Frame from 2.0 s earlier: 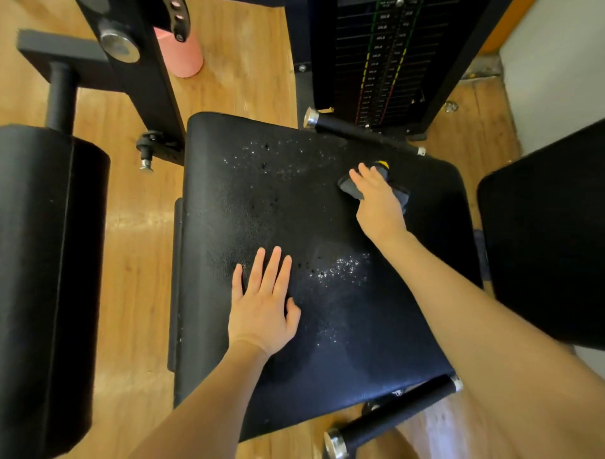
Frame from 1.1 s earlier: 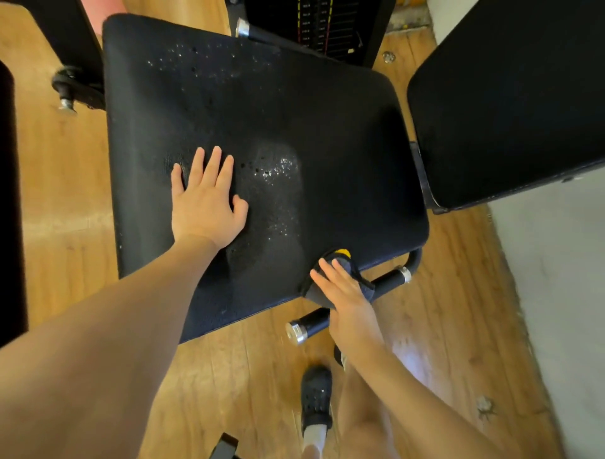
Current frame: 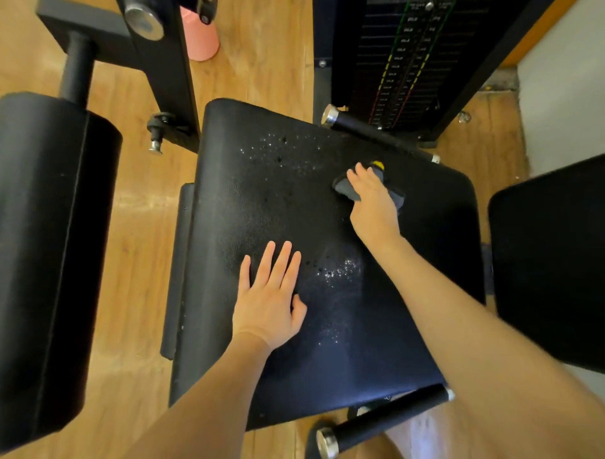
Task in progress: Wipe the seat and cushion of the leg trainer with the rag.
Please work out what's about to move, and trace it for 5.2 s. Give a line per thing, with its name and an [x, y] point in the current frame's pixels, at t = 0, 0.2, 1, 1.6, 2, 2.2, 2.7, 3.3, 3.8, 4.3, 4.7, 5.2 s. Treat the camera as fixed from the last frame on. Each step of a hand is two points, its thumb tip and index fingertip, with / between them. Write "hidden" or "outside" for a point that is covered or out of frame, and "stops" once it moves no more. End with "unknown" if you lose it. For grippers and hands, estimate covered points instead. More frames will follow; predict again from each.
dark gray rag with yellow patch: [369, 187] [372, 267] [370, 384] [358, 264] [331, 152] [343, 157] [333, 353] [333, 295] [322, 130] [323, 230] [305, 363] [301, 364]
left hand: [295, 297]/[289, 260] [297, 291]/[293, 251] [285, 303]/[277, 264] [246, 378]/[225, 339] [245, 375]/[222, 338] [245, 375]/[221, 338] [247, 378]/[222, 339] [248, 375]/[222, 337] [248, 374]/[221, 337] [248, 376]/[222, 337] [247, 379]/[224, 340] [246, 382]/[224, 340]
right hand: [362, 200]/[353, 165] [364, 281]/[353, 242] [366, 397]/[354, 350] [368, 270]/[349, 241] [319, 156]/[317, 129] [327, 169]/[325, 138] [337, 404]/[307, 366] [355, 304]/[319, 322] [323, 139]/[311, 119] [309, 247]/[296, 215] [305, 411]/[277, 383] [325, 381]/[289, 399]

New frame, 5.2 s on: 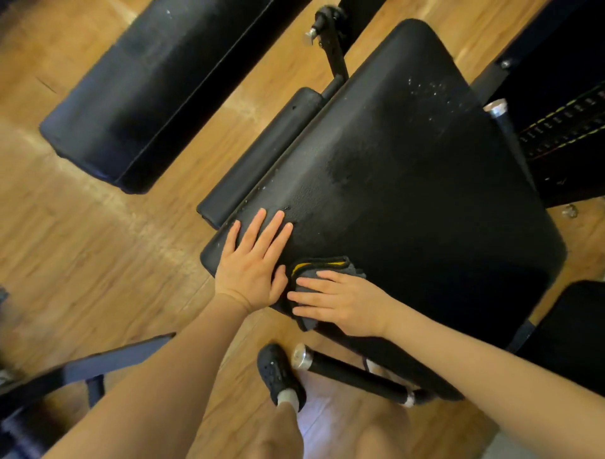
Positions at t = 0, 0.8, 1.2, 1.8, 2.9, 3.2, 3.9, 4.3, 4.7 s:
dark gray rag with yellow patch: [324, 288] [474, 104] [360, 225] [415, 158] [327, 217] [407, 133] [367, 196] [418, 89] [366, 158]
left hand: [281, 266]/[285, 223] [283, 264]/[282, 222] [282, 264]/[281, 221] [283, 263]/[284, 221] [284, 285]/[247, 244] [321, 249]/[299, 211] stops
right hand: [333, 314]/[299, 304] [467, 111]/[458, 85] [361, 255]/[333, 234] [393, 168]/[393, 138] [332, 240]/[300, 234] [406, 155]/[382, 135] [356, 218]/[335, 208] [397, 103]/[395, 71] [360, 175]/[340, 164]

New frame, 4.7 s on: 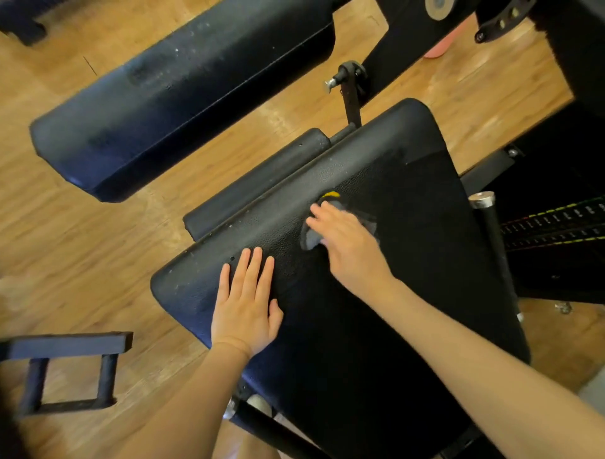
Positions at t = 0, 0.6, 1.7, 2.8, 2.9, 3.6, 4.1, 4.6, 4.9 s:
dark gray rag with yellow patch: [336, 222] [338, 218] [229, 289] [338, 188] [310, 203] [420, 123] [398, 115] [364, 127] [327, 155]
left hand: [274, 298]/[264, 258] [274, 298]/[264, 261] [225, 350]/[160, 292] [246, 280]/[228, 243] [250, 281]/[234, 246] [252, 282]/[230, 246] stops
right hand: [324, 238]/[311, 221] [321, 228]/[308, 204] [243, 308]/[201, 300] [331, 197]/[324, 169] [299, 220]/[286, 191] [413, 122]/[421, 105] [387, 120]/[390, 105] [355, 125]/[355, 131] [320, 157]/[316, 155]

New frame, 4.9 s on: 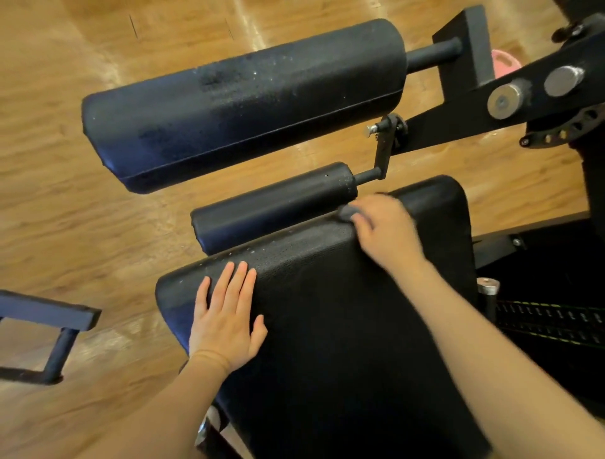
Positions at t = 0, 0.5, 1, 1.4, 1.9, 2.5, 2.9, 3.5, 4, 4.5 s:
dark gray rag with yellow patch: [364, 210] [344, 229] [372, 227] [443, 243] [357, 220] [321, 224] [293, 239] [325, 229] [313, 236] [239, 261]
left hand: [257, 312]/[243, 270] [258, 313]/[242, 274] [259, 314]/[243, 273] [259, 313]/[243, 275] [259, 314]/[243, 274] [258, 313]/[244, 274] [259, 314]/[247, 273] [259, 313]/[247, 272] [259, 315]/[249, 274] [216, 329]/[150, 291]
right hand: [358, 211]/[352, 205] [328, 237]/[324, 217] [357, 237]/[359, 215] [433, 246]/[451, 229] [343, 226]/[338, 209] [312, 218]/[310, 214] [270, 245]/[268, 231] [317, 242]/[311, 220] [298, 242]/[297, 221] [221, 267]/[217, 242]

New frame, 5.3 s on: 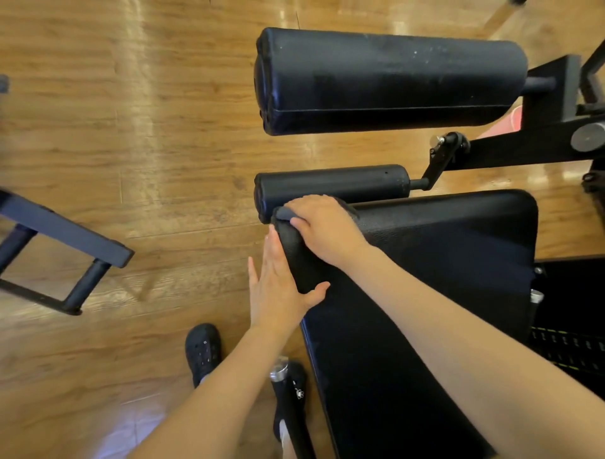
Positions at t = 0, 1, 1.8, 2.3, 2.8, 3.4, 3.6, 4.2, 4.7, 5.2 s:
dark gray rag with yellow patch: [310, 212] [335, 232] [333, 253] [433, 219] [495, 210] [524, 204] [528, 228] [529, 211] [517, 346] [529, 356]
left hand: [328, 278]/[265, 223] [325, 286]/[269, 228] [322, 290]/[272, 228] [334, 270]/[312, 221] [416, 223]/[425, 185] [456, 243]/[466, 222] [455, 242]/[465, 221] [449, 240]/[460, 218] [453, 241]/[461, 218] [456, 242]/[463, 219]
right hand: [293, 214]/[286, 206] [315, 247]/[311, 216] [327, 286]/[304, 254] [423, 221]/[424, 198] [487, 218]/[486, 196] [519, 202]/[525, 191] [519, 225]/[535, 212] [521, 211]/[539, 188] [503, 347]/[522, 328] [523, 365]/[540, 354]

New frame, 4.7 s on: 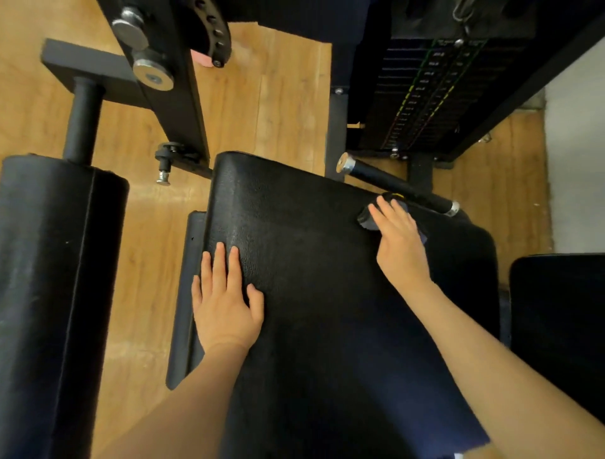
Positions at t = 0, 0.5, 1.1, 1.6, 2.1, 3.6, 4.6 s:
dark gray rag with yellow patch: [389, 216] [399, 219] [288, 219] [462, 254] [386, 175] [276, 204] [337, 249]
left hand: [248, 284]/[230, 250] [249, 284]/[231, 250] [249, 285]/[230, 251] [249, 286]/[229, 252] [247, 286]/[228, 252] [250, 282]/[227, 245] [225, 358]/[192, 326]
right hand: [386, 231]/[373, 200] [405, 234]/[401, 205] [287, 244]/[259, 217] [463, 275]/[453, 245] [397, 181]/[366, 167] [296, 216]/[257, 188] [345, 267]/[334, 239]

